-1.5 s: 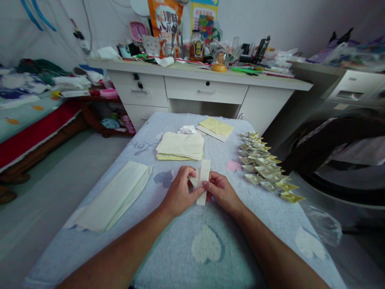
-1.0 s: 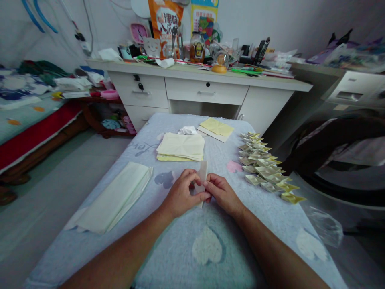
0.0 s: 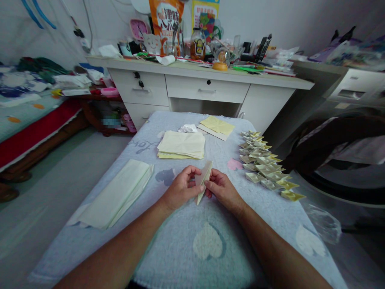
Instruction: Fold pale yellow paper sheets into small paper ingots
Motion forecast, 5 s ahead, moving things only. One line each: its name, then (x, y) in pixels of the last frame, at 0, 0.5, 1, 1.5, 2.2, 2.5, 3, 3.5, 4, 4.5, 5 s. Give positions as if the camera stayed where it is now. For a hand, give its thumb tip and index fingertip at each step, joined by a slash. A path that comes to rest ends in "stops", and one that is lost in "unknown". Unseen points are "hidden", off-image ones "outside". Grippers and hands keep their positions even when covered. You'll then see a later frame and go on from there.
folded pale yellow paper: (204, 182) (210, 178) (215, 176) (206, 190) (206, 187) (206, 185) (204, 187) (202, 183) (200, 184) (201, 175) (201, 186)
left hand: (204, 188)/(200, 176) (207, 191)/(198, 160) (209, 188)/(204, 167) (202, 175)/(206, 180) (199, 175)/(204, 176) (200, 176)/(202, 176) (201, 178)/(201, 177) (201, 177)/(199, 176) (197, 174)/(196, 169) (199, 176)/(197, 166) (200, 178)/(198, 178)
right hand: (202, 182)/(204, 182) (206, 178)/(208, 180) (212, 178)/(208, 174) (202, 182)/(198, 177) (211, 181)/(206, 178) (214, 178)/(210, 175) (210, 177)/(210, 181) (207, 178)/(208, 176) (206, 183)/(203, 177) (208, 176)/(206, 178) (205, 183)/(207, 173)

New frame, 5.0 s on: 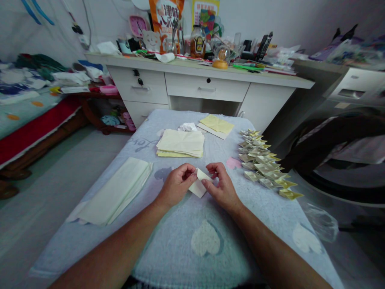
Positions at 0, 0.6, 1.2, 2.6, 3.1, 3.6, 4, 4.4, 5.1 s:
left hand: (199, 176)/(197, 176) (200, 178)/(199, 176) (196, 179)/(195, 180) (192, 168)/(193, 167) (198, 182)/(196, 178) (197, 185)/(201, 186) (196, 184)/(200, 184) (199, 183)/(203, 182) (190, 186)/(200, 181)
right hand: (203, 181)/(206, 172) (205, 178)/(205, 179) (204, 180)/(203, 182) (200, 182)/(202, 172) (208, 175)/(205, 174) (205, 179)/(206, 182) (206, 178)/(206, 181) (205, 179)/(207, 180) (214, 183)/(206, 182)

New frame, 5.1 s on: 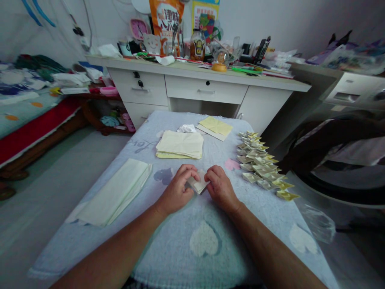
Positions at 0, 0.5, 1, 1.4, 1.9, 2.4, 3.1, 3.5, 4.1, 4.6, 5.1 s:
left hand: (188, 187)/(199, 182) (197, 189)/(201, 177) (198, 189)/(200, 177) (197, 190)/(200, 176) (198, 191)/(204, 186) (196, 191)/(196, 182) (193, 184)/(192, 181) (191, 184)/(199, 176) stops
right hand: (212, 184)/(205, 183) (212, 186)/(204, 188) (204, 185)/(198, 176) (209, 184)/(205, 170) (204, 178)/(206, 160) (200, 175)/(208, 160) (205, 183)/(198, 180) (202, 187)/(196, 182) (202, 191)/(197, 187) (209, 191)/(202, 184) (205, 193)/(198, 190)

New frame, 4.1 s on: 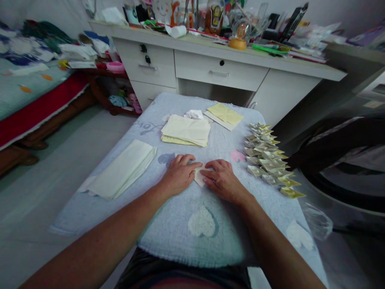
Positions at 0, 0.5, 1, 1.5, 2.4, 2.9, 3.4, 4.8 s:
left hand: (192, 171)/(202, 165) (193, 173)/(203, 165) (193, 173)/(204, 168) (192, 170)/(200, 171) (200, 177)/(201, 179) (196, 176)/(195, 178) (193, 173)/(193, 176) (199, 174)/(199, 172)
right hand: (204, 179)/(200, 174) (211, 179)/(205, 173) (208, 181)/(201, 177) (207, 185)/(202, 174) (212, 176)/(207, 175) (209, 175)/(208, 176) (211, 174)/(211, 175) (204, 173)/(200, 173)

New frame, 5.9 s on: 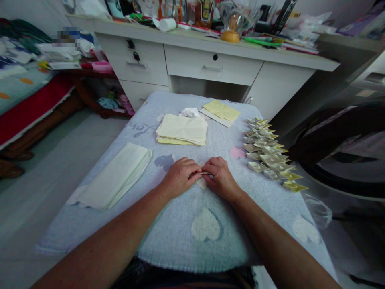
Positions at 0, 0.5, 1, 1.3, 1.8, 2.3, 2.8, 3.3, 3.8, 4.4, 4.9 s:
left hand: (200, 175)/(198, 177) (199, 173)/(199, 176) (199, 173)/(196, 177) (199, 173)/(196, 178) (199, 169)/(197, 173) (199, 169)/(195, 173) (198, 169)/(194, 172) (198, 169)/(194, 171) (191, 171)/(191, 171) stops
right hand: (204, 175)/(200, 173) (204, 174)/(201, 175) (211, 174)/(211, 174) (211, 173)/(213, 175) (212, 172)/(213, 175) (216, 164)/(215, 165) (208, 176)/(199, 173) (207, 177)/(198, 174) (207, 177)/(199, 175) (206, 177)/(199, 175) (202, 173)/(201, 173)

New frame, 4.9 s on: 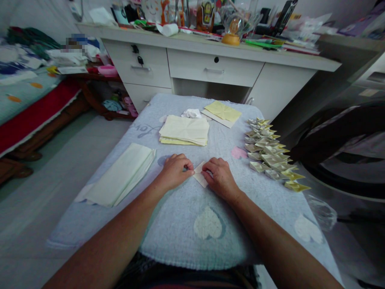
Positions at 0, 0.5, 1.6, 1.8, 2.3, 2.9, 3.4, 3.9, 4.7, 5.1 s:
left hand: (193, 171)/(191, 172) (191, 170)/(191, 172) (191, 170)/(200, 161) (190, 170)/(205, 164) (190, 170)/(204, 166) (195, 170)/(205, 158) (199, 174)/(206, 160) (201, 176)/(199, 178) (203, 171)/(202, 166) (204, 169)/(198, 172)
right hand: (203, 172)/(203, 173) (201, 172)/(203, 171) (205, 171)/(210, 159) (206, 171)/(211, 158) (216, 170)/(215, 155) (211, 173)/(214, 168) (211, 173)/(211, 168) (210, 174)/(210, 174) (210, 171)/(212, 175) (213, 167)/(213, 175)

